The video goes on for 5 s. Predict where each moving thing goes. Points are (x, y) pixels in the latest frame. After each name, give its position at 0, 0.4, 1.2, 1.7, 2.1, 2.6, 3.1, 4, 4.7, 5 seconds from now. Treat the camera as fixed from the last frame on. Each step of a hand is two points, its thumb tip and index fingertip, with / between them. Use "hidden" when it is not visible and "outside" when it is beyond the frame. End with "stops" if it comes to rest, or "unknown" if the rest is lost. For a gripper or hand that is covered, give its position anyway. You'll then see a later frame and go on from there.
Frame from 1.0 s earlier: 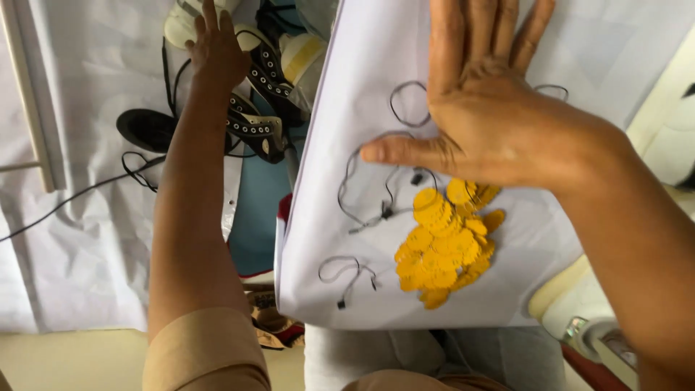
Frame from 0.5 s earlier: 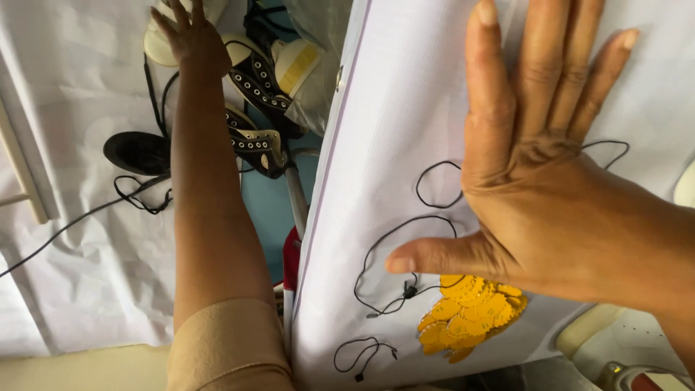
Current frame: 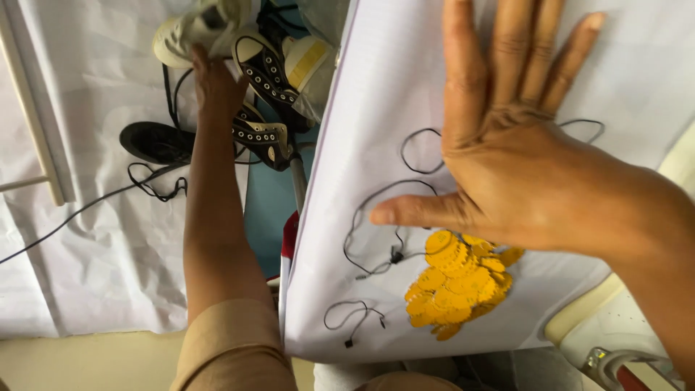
white velcro-strap sneaker: (201, 30) (184, 205) outside outside outside outside (575, 357) (396, 58) (439, 51) (391, 1)
white velcro-strap sneaker: (630, 315) (630, 315) (670, 327) (634, 298) (631, 299) (634, 294) (628, 287) (629, 289) (649, 309) (643, 307)
left hand: (250, 74)/(224, 68) (231, 231)/(207, 212) outside outside outside (528, 370)/(560, 370) (500, 347)/(528, 337) (361, 5)/(327, 29) outside/(355, 45) outside
right hand: (379, 208)/(457, 11) (374, 234)/outside outside (596, 390)/(620, 384) (579, 385)/(623, 388) (577, 377)/(621, 381) (571, 369)/(616, 368) (572, 365)/(617, 365) (592, 387)/(639, 390) (588, 387)/(636, 387)

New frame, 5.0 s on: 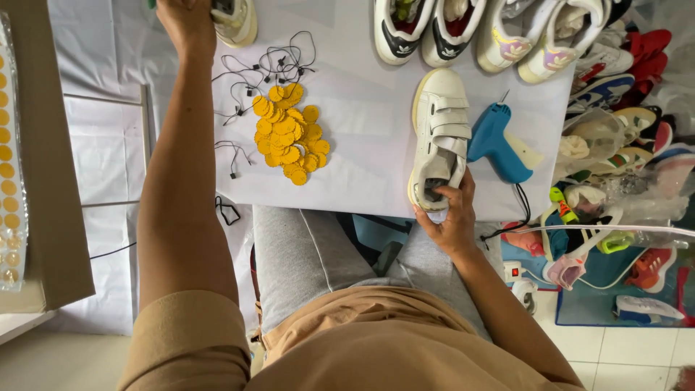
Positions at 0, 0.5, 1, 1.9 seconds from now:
white velcro-strap sneaker: (232, 16) (231, 17) (242, 50) (242, 50)
white velcro-strap sneaker: (439, 140) (440, 140) (436, 161) (425, 182)
left hand: outside/(178, 6) outside (410, 182)/(399, 152) (409, 209)/(404, 179)
right hand: (417, 207)/(439, 189) (417, 207)/(437, 191) (408, 223)/(427, 211) (484, 172)/(519, 145)

